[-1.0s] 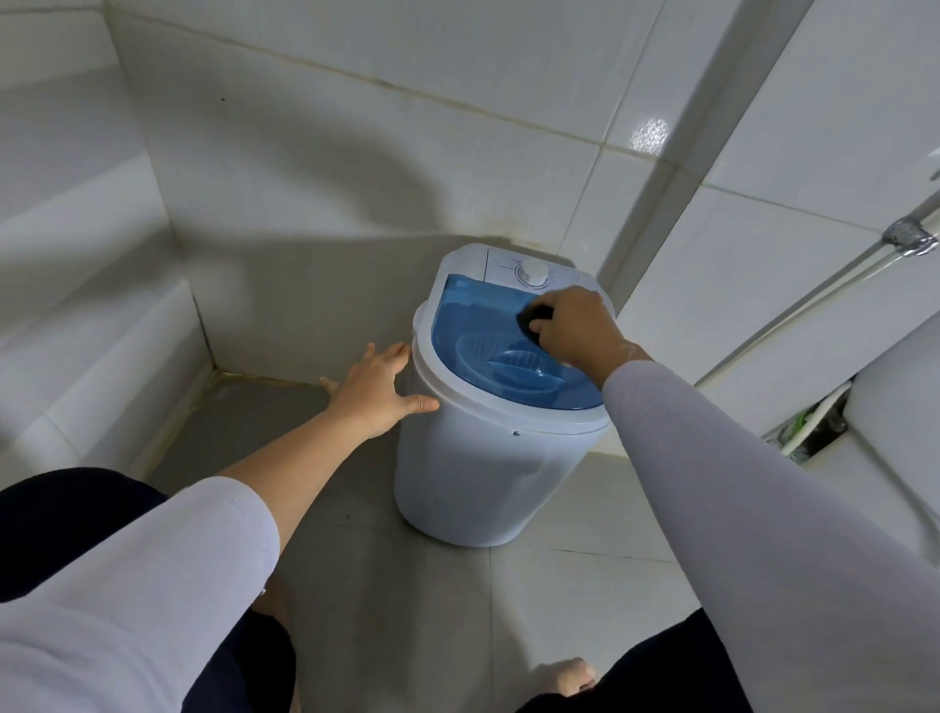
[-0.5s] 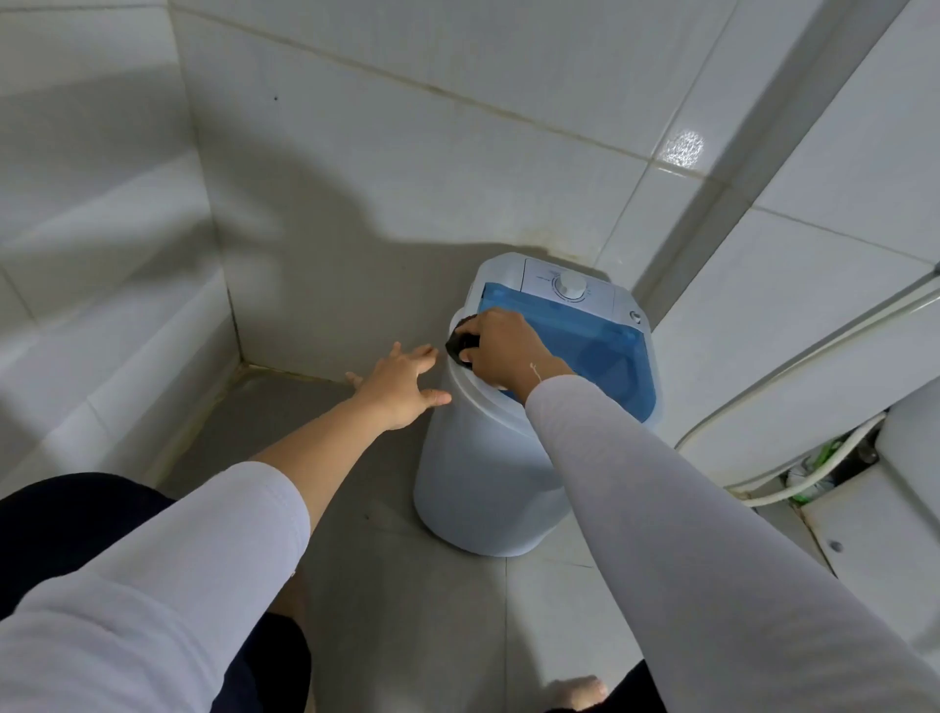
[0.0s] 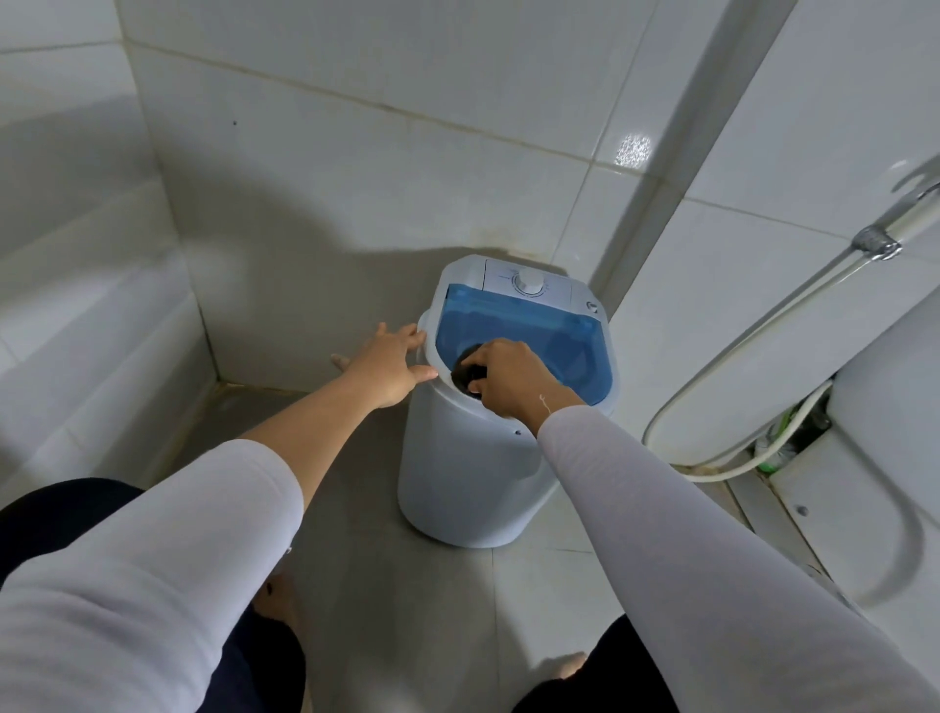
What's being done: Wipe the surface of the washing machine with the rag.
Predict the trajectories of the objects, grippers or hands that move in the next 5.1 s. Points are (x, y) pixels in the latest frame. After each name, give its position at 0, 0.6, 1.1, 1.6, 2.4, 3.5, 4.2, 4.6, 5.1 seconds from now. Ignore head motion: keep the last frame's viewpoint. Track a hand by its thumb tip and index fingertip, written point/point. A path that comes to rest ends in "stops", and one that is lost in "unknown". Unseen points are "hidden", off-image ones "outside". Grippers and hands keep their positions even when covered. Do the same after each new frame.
dark gray rag with red underside: (467, 373) (539, 387) (581, 384) (576, 343) (510, 344) (559, 368) (522, 362) (524, 354) (543, 362)
left hand: (434, 367)/(422, 324) (479, 384)/(427, 343) (481, 387)/(438, 344) (476, 389)/(439, 363) (476, 387)/(436, 337) stops
right hand: (474, 379)/(464, 361) (545, 399)/(538, 376) (587, 392)/(579, 377) (582, 350)/(571, 330) (505, 359)/(489, 311) (542, 361)/(526, 349) (511, 358)/(498, 354) (534, 359)/(500, 357) (548, 358)/(518, 353)

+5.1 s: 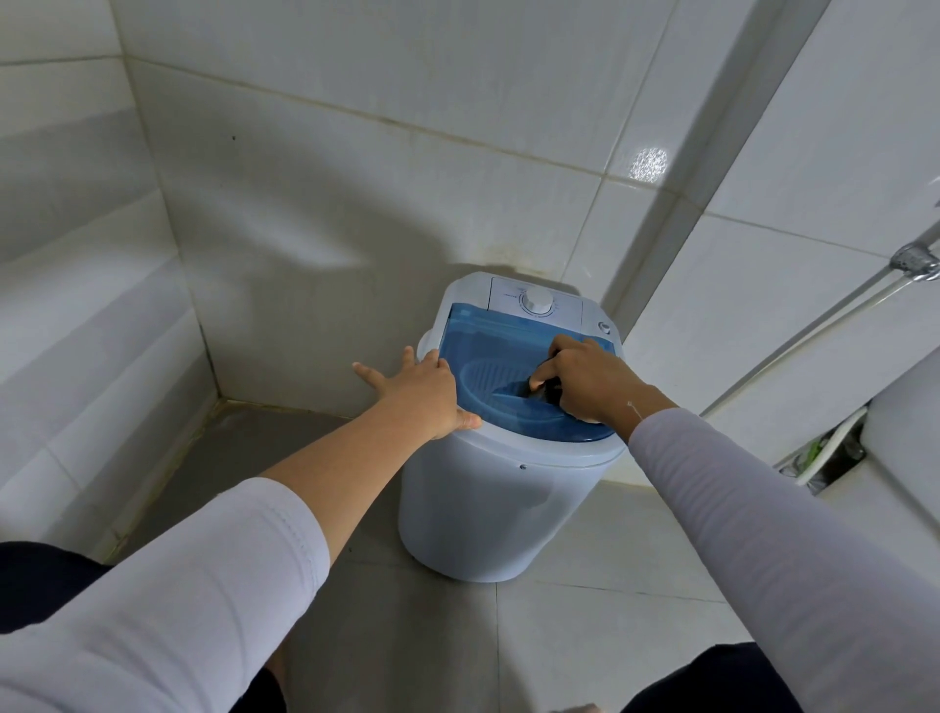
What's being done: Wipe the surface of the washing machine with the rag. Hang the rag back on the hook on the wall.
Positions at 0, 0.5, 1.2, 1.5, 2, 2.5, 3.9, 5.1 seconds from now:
dark gray rag with red underside: (551, 390) (527, 399) (553, 395) (558, 398) (576, 384) (540, 299) outside outside
left hand: (479, 417)/(440, 359) (478, 416)/(438, 362) (497, 405)/(490, 362) (514, 379)/(523, 363) (531, 360)/(529, 363) (524, 232)/(520, 235) outside outside
right hand: (556, 386)/(524, 379) (532, 375)/(500, 372) (556, 384)/(538, 336) (565, 343)/(556, 354) (590, 341)/(577, 321) (601, 261)/(563, 240) outside outside

